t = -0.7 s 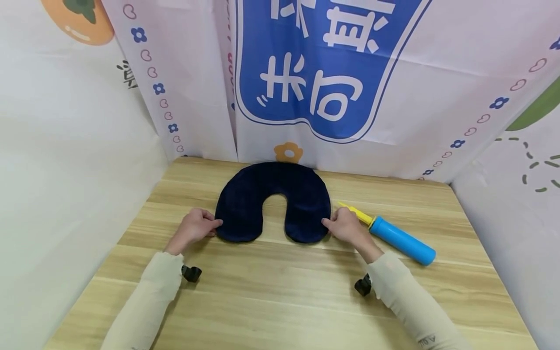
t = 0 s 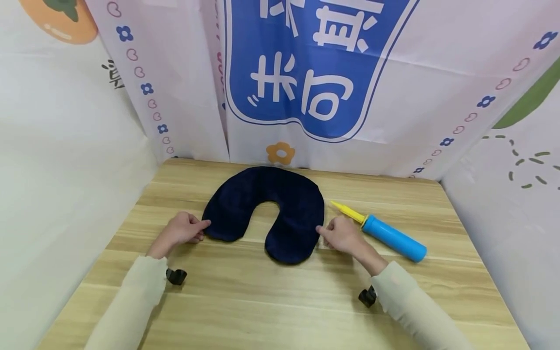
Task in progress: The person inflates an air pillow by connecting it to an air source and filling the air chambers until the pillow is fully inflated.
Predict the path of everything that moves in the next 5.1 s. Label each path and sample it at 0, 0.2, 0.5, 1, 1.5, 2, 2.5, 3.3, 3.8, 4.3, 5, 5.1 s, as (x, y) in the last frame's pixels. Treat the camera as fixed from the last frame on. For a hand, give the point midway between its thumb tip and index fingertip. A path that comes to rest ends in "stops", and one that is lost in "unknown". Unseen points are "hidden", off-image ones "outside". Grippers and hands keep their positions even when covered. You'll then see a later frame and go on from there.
navy U-shaped inflatable neck pillow: (270, 187) (270, 187) (272, 188) (281, 193) (283, 197) (290, 206) (288, 208) (282, 224) (278, 239) (276, 239) (271, 236) (271, 233)
left hand: (202, 226) (201, 229) (201, 223) (201, 212) (243, 258) (227, 250) (216, 263) (196, 255) (198, 229) (209, 244) (213, 245) (215, 243)
right hand: (313, 236) (312, 226) (313, 229) (311, 240) (314, 225) (308, 249) (311, 220) (302, 219) (305, 239) (312, 220) stops

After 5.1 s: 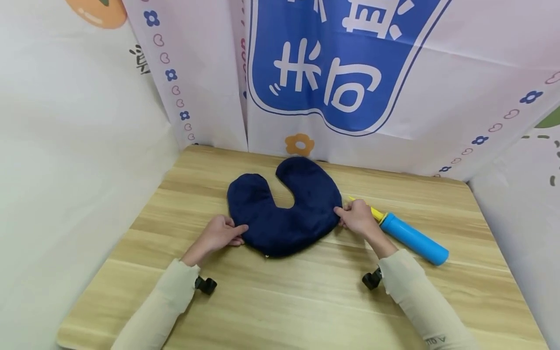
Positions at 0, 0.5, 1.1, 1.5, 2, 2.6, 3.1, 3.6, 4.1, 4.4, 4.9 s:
left hand: (232, 231) (246, 236) (259, 250) (259, 249) (261, 240) (262, 243) (263, 238) (261, 239) (253, 238) (271, 244) (278, 241)
right hand: (329, 215) (315, 232) (272, 265) (267, 267) (263, 256) (265, 246) (267, 246) (272, 249) (297, 247) (296, 247) (300, 246)

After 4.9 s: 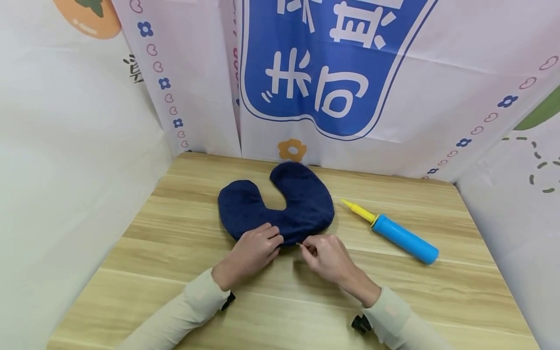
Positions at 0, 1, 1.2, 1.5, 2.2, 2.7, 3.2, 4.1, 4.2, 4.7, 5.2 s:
navy U-shaped inflatable neck pillow: (278, 222) (271, 224) (270, 226) (269, 226) (267, 227) (266, 232) (266, 232) (268, 232) (268, 231) (268, 228) (268, 227)
left hand: (273, 244) (270, 247) (285, 241) (283, 238) (280, 242) (253, 255) (224, 250) (229, 240) (231, 239) (237, 229) (274, 235)
right hand: (294, 249) (306, 242) (302, 244) (303, 244) (314, 234) (305, 241) (296, 243) (298, 223) (297, 222) (294, 216) (293, 218)

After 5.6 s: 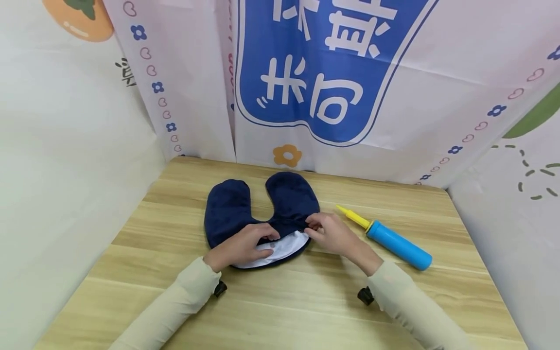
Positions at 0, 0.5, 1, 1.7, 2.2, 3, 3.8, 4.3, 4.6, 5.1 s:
blue hand pump with yellow nozzle: (390, 240) (390, 240) (394, 242) (389, 241) (376, 231) (365, 235) (354, 242) (348, 246) (341, 251) (344, 246)
left hand: (269, 245) (269, 246) (268, 245) (267, 247) (266, 245) (271, 227) stops
right hand: (297, 227) (349, 235) (389, 245) (384, 243) (372, 234) (361, 238) (346, 243) (341, 248) (336, 253) (338, 247)

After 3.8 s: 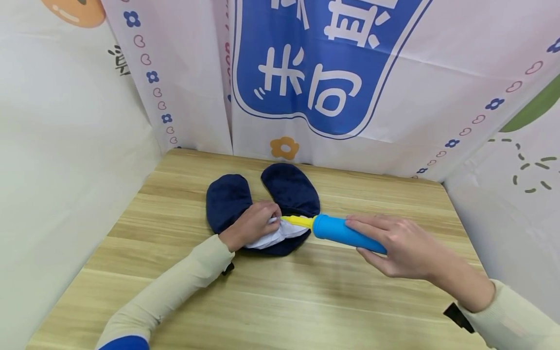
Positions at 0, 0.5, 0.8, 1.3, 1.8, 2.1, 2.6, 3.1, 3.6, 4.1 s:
navy U-shaped inflatable neck pillow: (266, 222) (265, 221) (263, 225) (263, 222) (262, 222) (261, 223) (258, 224) (258, 224) (256, 222) (255, 218)
blue hand pump with yellow nozzle: (351, 234) (345, 239) (339, 243) (342, 239) (343, 244) (342, 244) (333, 250) (334, 245) (328, 249) (323, 242)
right hand: (344, 236) (339, 240) (333, 245) (335, 240) (337, 244) (335, 245) (330, 251) (330, 245) (324, 249) (322, 243)

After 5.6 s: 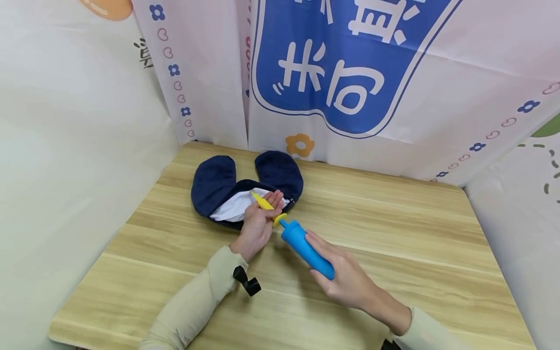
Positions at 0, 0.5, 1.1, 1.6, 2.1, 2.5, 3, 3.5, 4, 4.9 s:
blue hand pump with yellow nozzle: (304, 248) (336, 268) (306, 243) (343, 262) (318, 249) (322, 243) (346, 261) (312, 241) (357, 262) (331, 252)
left hand: (268, 199) (265, 198) (274, 204) (272, 197) (273, 202) (274, 199) (275, 199) (276, 200) (279, 194) (283, 198)
right hand: (299, 252) (333, 274) (302, 248) (341, 268) (315, 251) (317, 247) (345, 267) (308, 245) (357, 271) (329, 257)

